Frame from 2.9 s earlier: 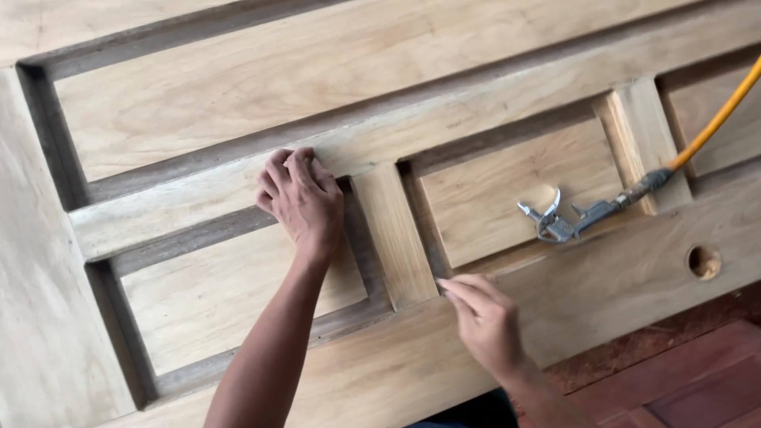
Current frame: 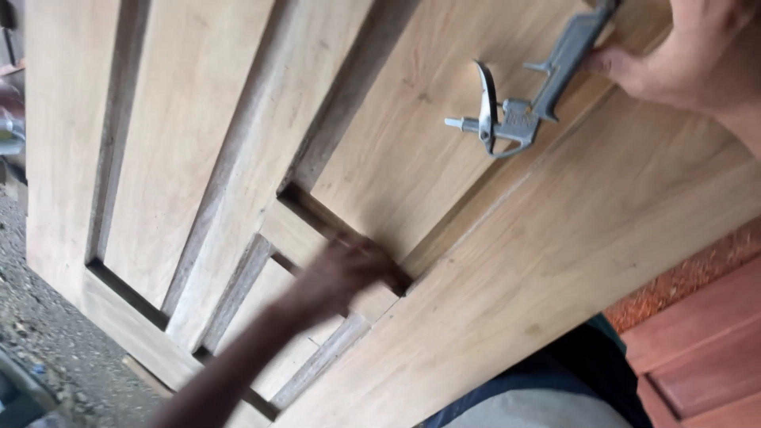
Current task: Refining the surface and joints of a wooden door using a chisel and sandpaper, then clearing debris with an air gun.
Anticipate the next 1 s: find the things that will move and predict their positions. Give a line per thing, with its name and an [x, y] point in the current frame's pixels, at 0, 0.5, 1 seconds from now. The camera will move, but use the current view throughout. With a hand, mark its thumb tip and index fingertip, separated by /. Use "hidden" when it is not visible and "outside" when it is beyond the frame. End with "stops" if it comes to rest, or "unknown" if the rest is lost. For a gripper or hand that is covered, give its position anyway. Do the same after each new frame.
left hand: [376, 276]/[385, 274] [386, 305]/[397, 293] unknown

